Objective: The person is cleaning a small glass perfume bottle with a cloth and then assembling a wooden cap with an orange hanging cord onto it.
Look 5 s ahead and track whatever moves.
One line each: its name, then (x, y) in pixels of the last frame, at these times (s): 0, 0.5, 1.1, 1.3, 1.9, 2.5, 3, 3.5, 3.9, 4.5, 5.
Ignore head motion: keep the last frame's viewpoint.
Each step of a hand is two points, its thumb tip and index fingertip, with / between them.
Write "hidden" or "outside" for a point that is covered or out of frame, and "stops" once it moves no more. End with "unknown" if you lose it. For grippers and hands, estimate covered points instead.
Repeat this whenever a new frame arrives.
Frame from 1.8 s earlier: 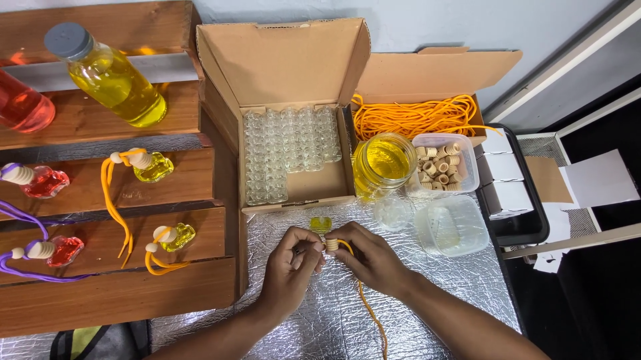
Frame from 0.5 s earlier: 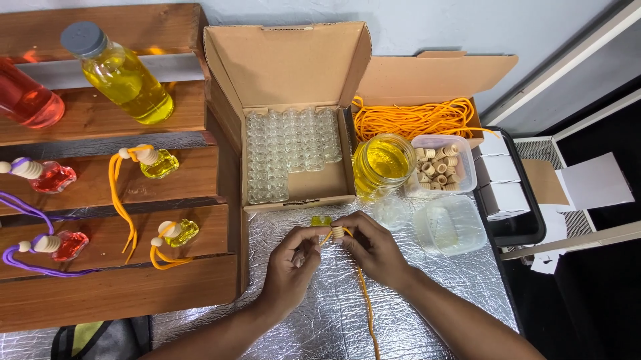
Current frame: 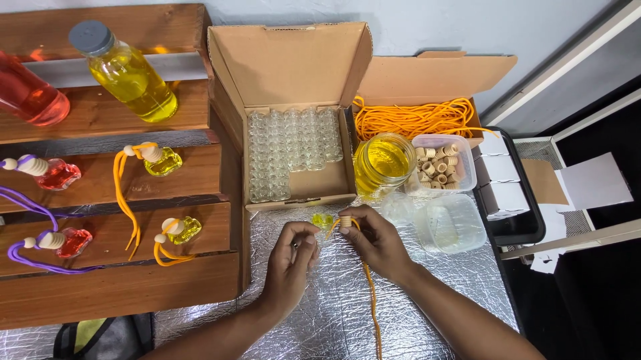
wooden bottle cap: (347, 221) (334, 234) (336, 231) (338, 230) (339, 228) (341, 229) (332, 235) (336, 231) (340, 226) (345, 220) (346, 218)
left hand: (312, 240)/(319, 237) (322, 243)/(326, 233) (323, 245)/(329, 229) (323, 247)/(328, 226) (323, 256)/(329, 226) (328, 262)/(334, 235) (324, 244)/(325, 235) (323, 246)/(327, 229) (322, 255)/(329, 225) (327, 261)/(334, 219) (334, 273)/(337, 217)
right hand: (343, 233)/(339, 217) (337, 244)/(331, 226) (339, 240)/(334, 222) (341, 239)/(334, 221) (341, 238)/(337, 220) (344, 235)/(340, 219) (332, 249)/(331, 226) (338, 241)/(336, 226) (342, 235)/(339, 220) (348, 227)/(345, 214) (349, 226)/(348, 212)

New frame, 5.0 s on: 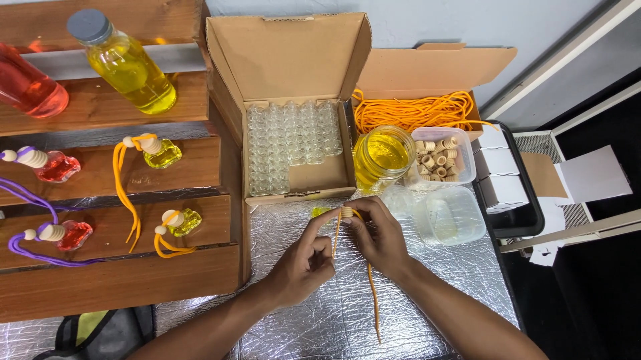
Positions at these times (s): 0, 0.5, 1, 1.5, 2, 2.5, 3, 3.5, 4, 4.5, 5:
wooden bottle cap: (347, 212) (342, 217) (338, 222) (340, 220) (342, 217) (343, 216) (331, 239) (330, 238) (331, 241) (345, 226) (346, 226)
orange hanging cord: (369, 265) (368, 268) (349, 222) (351, 220) (353, 218) (352, 218) (352, 262) (344, 258) (330, 259) (348, 261) (352, 269)
left hand: (334, 266)/(337, 210) (327, 238)/(334, 218) (328, 237)/(330, 224) (327, 239)/(331, 220) (326, 246)/(333, 216) (327, 249)/(334, 214) (322, 235)/(321, 230) (324, 238)/(317, 232) (333, 249)/(331, 242) (346, 267)/(339, 261) (352, 289)/(343, 283)
right hand: (350, 219)/(348, 205) (343, 229)/(343, 213) (341, 231)/(338, 216) (343, 228)/(340, 214) (344, 226)/(342, 212) (343, 225)/(343, 211) (333, 248)/(328, 229) (334, 250)/(326, 227) (336, 249)/(331, 242) (348, 225)/(343, 224) (346, 223)/(341, 226)

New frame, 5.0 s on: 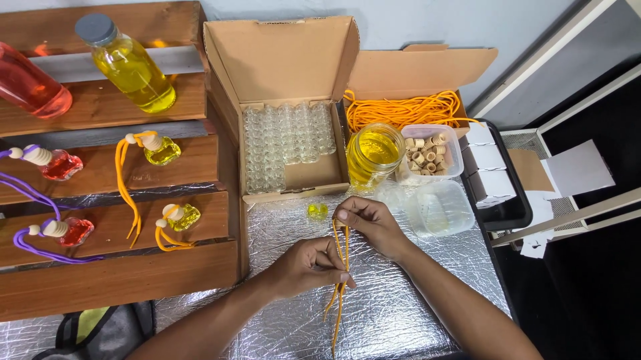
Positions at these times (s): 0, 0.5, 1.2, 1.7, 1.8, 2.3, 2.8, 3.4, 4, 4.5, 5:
wooden bottle cap: (340, 219) (336, 223) (330, 223) (330, 221) (330, 222) (333, 218) (330, 233) (336, 228) (339, 215) stops
orange hanging cord: (346, 260) (341, 264) (339, 263) (340, 262) (339, 263) (346, 261) (343, 263) (331, 264) (342, 261) (342, 269) (333, 275)
left hand: (346, 278)/(337, 273) (323, 237)/(319, 220) (318, 231)/(324, 222) (318, 232)/(325, 220) (316, 231)/(325, 220) (317, 235)/(326, 216) (314, 224)/(320, 220) (334, 241)/(342, 234) (340, 270)/(347, 267) (343, 286)/(350, 286) (331, 326)/(330, 322)
right hand: (339, 216)/(335, 220) (336, 222)/(333, 226) (331, 227)/(323, 218) (331, 224)/(323, 213) (332, 225)/(324, 213) (334, 221)/(326, 210) (332, 239)/(322, 225) (340, 231)/(330, 220) (341, 216)/(331, 207) stops

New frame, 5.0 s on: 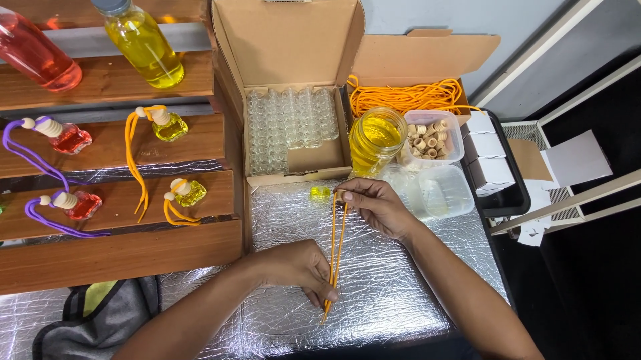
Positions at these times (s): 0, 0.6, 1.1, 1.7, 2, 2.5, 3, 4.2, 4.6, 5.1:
orange hanging cord: (337, 254) (337, 253) (346, 243) (347, 236) (348, 226) stops
small yellow glass perfume bottle: (320, 193) (320, 193) (320, 193) (315, 191) (327, 207) (332, 207) (330, 208) (329, 207) (327, 203) (321, 205)
left hand: (334, 301)/(333, 299) (340, 300)/(334, 304) (303, 214)/(315, 215) (315, 210)/(325, 207) (330, 224)/(333, 220) (329, 216)/(326, 199) (326, 216)/(328, 204) (333, 223)/(330, 202) (326, 202)/(325, 200) (327, 210)/(323, 201)

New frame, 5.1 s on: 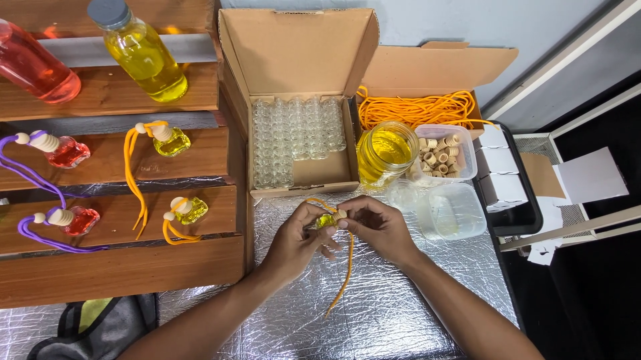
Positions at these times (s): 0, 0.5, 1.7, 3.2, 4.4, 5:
left hand: (333, 228)/(328, 218) (330, 233)/(327, 209) (338, 242)/(339, 227) (339, 241)/(338, 228) (345, 252)/(335, 241) (339, 245)/(339, 228)
right hand: (341, 225)/(339, 206) (340, 224)/(338, 206) (342, 223)/(335, 208) (343, 231)/(337, 220) (339, 233)/(337, 229) (342, 230)/(329, 219)

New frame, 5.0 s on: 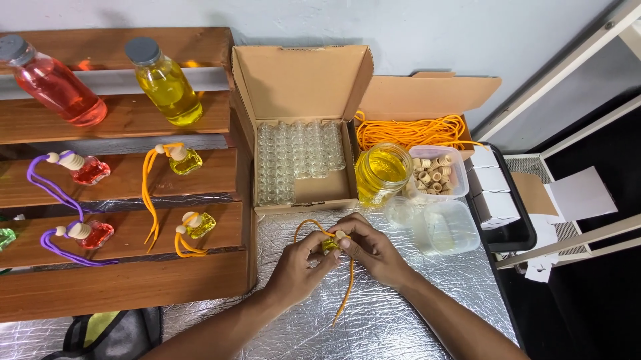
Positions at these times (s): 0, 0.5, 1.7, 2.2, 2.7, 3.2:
orange hanging cord: (352, 263) (354, 272) (349, 276) (350, 280) (346, 267) (347, 270)
left hand: (338, 258)/(338, 242) (339, 263)/(336, 254) (338, 260)/(334, 256) (338, 255)/(332, 247) (339, 257)/(341, 241) (344, 262)/(336, 245)
right hand: (341, 243)/(328, 232) (338, 246)/(339, 245) (337, 246)/(339, 246) (336, 249)/(338, 248) (343, 242)/(337, 239) (342, 245)/(341, 245)

